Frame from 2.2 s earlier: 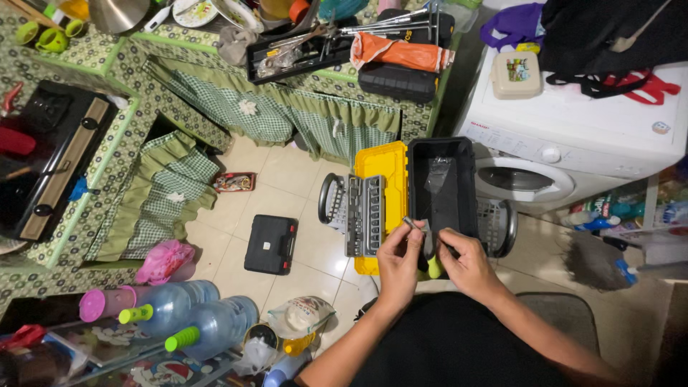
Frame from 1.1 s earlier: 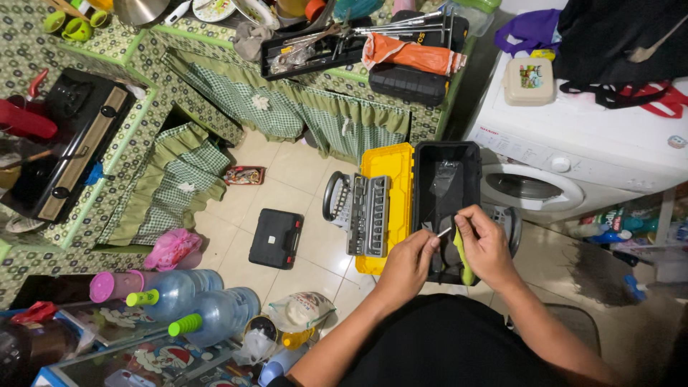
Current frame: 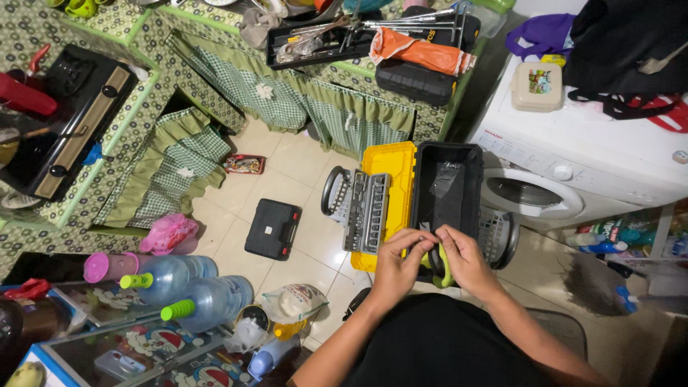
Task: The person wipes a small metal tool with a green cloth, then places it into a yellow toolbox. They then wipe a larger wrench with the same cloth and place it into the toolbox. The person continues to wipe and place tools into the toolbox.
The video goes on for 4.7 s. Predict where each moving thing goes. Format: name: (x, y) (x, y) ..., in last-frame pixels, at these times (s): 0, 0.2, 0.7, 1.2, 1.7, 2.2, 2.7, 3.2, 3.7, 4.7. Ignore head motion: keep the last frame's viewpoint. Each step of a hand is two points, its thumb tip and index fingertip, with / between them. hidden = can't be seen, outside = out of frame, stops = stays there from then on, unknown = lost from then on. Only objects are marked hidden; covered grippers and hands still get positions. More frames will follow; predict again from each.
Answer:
green and grey cloth: (439, 263) (432, 268) (427, 265) (428, 265) (433, 264) (437, 256) (445, 265) (437, 247) (442, 246) (461, 239)
left hand: (431, 243)/(433, 238) (417, 236)/(421, 233) (412, 235)/(414, 233) (417, 233)/(421, 232) (423, 229)/(426, 229) (425, 227)/(427, 225) (438, 235)/(444, 232) (424, 230)/(432, 247) (420, 231)/(420, 252) (412, 231)/(413, 229)
right hand: (438, 233)/(433, 243) (433, 242)/(427, 240) (426, 244)/(422, 245) (434, 234)/(423, 233) (441, 235)/(428, 228) (436, 244)/(436, 238) (447, 238)/(439, 236) (435, 228)/(429, 228) (429, 243)/(427, 233) (481, 199)/(467, 199)

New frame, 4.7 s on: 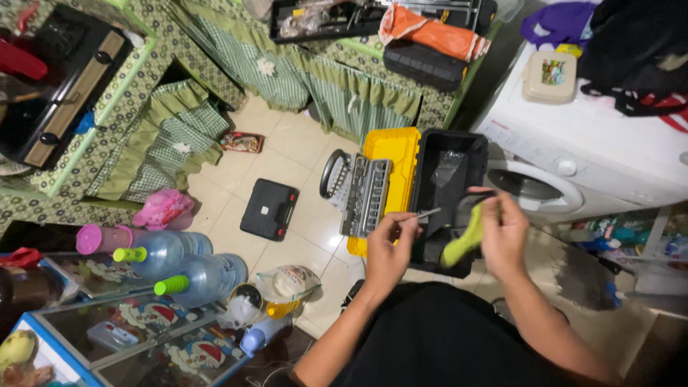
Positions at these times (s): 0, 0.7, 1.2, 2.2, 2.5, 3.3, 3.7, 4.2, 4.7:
green and grey cloth: (463, 233) (424, 241) (405, 205) (437, 254) (438, 253) (432, 243) (422, 239) (432, 226) (442, 241)
small metal socket extension bar: (426, 214) (406, 219) (402, 213) (428, 217) (425, 214) (390, 207) hidden hidden hidden
left hand: (414, 224)/(415, 221) (413, 223)/(412, 217) (400, 215)/(402, 209) (423, 218)/(426, 212) (423, 214)/(428, 209) (388, 208)/(401, 200) (403, 220)/(407, 209) (421, 229)/(423, 231) (435, 233)/(432, 244)
right hand: (487, 194)/(472, 193) (424, 217)/(431, 206) (419, 213)/(418, 198) (438, 223)/(442, 226) (440, 228)/(436, 228) (444, 208)/(439, 209) (414, 227)/(414, 217) (430, 221)/(429, 209) (439, 218)/(437, 222)

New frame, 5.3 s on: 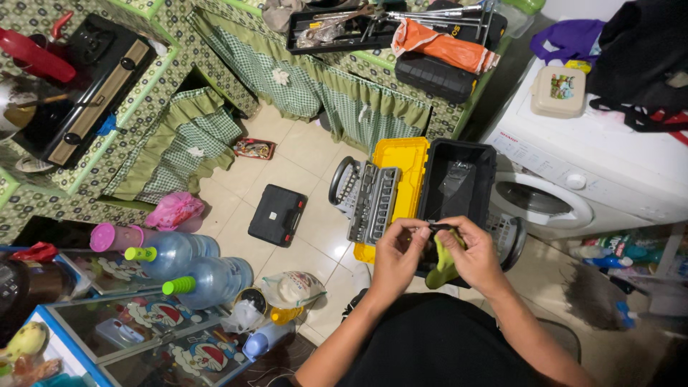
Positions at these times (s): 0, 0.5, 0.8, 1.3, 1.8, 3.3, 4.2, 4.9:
green and grey cloth: (442, 257) (428, 252) (422, 271) (435, 261) (436, 259) (454, 248) (464, 239) (471, 253)
small metal socket extension bar: (430, 227) (415, 230) hidden hidden hidden (440, 219) (452, 232) (462, 243)
left hand: (426, 230)/(427, 227) (411, 233)/(413, 229) (413, 248)/(415, 244) (419, 244)/(418, 240) (418, 238)/(420, 233) (427, 226)/(432, 244) (445, 246)/(444, 257) (457, 252)/(459, 265)
right hand: (442, 234)/(439, 231) (422, 242)/(422, 236) (429, 237)/(428, 248) (430, 252)/(435, 245) (431, 240)/(430, 240) (482, 202)/(474, 201) (464, 225)/(465, 218) (471, 238)/(473, 228)

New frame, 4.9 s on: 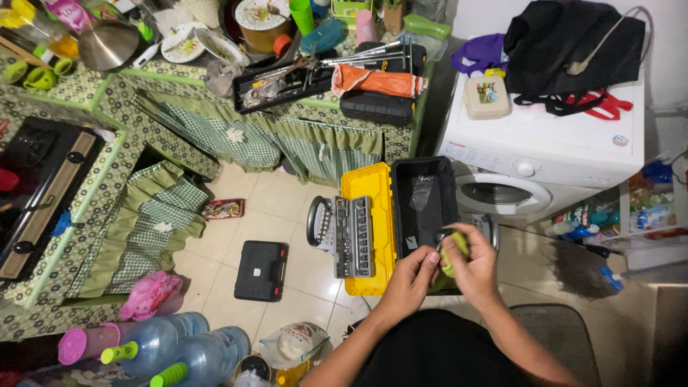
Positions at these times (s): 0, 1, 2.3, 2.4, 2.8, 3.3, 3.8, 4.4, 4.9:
green and grey cloth: (449, 254) (408, 259) (399, 268) (400, 265) (385, 250) (385, 258) (395, 252) (423, 220) (406, 245)
small metal socket extension bar: (439, 246) (408, 242) (386, 248) (389, 243) (382, 248) (379, 250) (378, 227) (392, 224) (389, 235)
left hand: (436, 255)/(441, 267) (405, 254)/(408, 273) (387, 261)/(398, 277) (390, 261)/(399, 278) (383, 254)/(395, 269) (373, 251)/(386, 270) (387, 231)/(382, 217) (398, 229)/(399, 226) (392, 233)/(387, 242)
right hand: (446, 240)/(445, 230) (410, 247)/(408, 246) (393, 255)/(386, 245) (395, 250)/(387, 239) (391, 252)/(379, 243) (387, 271)/(375, 240) (403, 242)/(394, 229) (410, 227)/(396, 217) (402, 233)/(404, 234)

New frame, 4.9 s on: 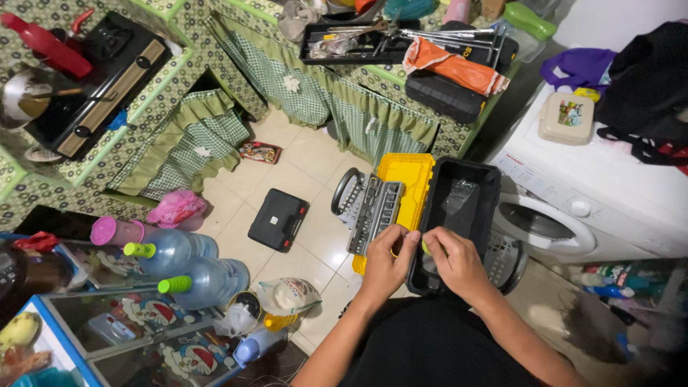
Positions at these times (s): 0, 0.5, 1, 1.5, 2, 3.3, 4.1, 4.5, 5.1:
green and grey cloth: (426, 250) (420, 271) (426, 266) (413, 286) (418, 280) (355, 283) (360, 276) stops
small metal socket extension bar: (411, 236) (405, 246) (404, 243) (403, 252) (393, 245) (356, 254) (374, 210) (378, 206) (379, 207)
left hand: (416, 234)/(408, 242) (413, 245)/(414, 245) (406, 250)/(408, 241) (408, 257)/(408, 247) (386, 240)/(389, 238) (361, 256)/(360, 258) (351, 229)/(345, 214) (343, 224)/(347, 213) (345, 221)/(347, 210)
right hand: (426, 237)/(427, 238) (427, 246)/(428, 247) (422, 260)/(424, 252) (424, 261)/(422, 264) (428, 255)/(424, 257) (354, 265)/(362, 262) (370, 219)/(374, 217) stops

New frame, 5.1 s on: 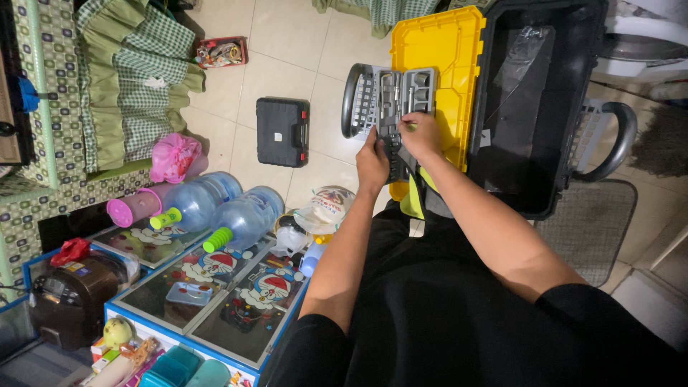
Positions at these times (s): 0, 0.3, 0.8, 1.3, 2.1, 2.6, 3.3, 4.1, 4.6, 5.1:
green and grey cloth: (420, 191) (419, 191) (419, 191) (416, 187) (413, 189) (416, 189) (419, 188) (431, 166) (433, 157) (432, 156)
small metal socket extension bar: (413, 101) (411, 102) (411, 98) (408, 93) (396, 95) (394, 93) (395, 92) hidden hidden hidden
right hand: (400, 122)/(404, 119) (399, 130)/(405, 122) (399, 120)/(403, 116) (394, 116)/(399, 113) (394, 113)/(398, 96) (395, 118)/(394, 98) (395, 110)/(395, 104) (395, 94)/(399, 72) (390, 89)/(400, 74) (393, 90)/(402, 80)

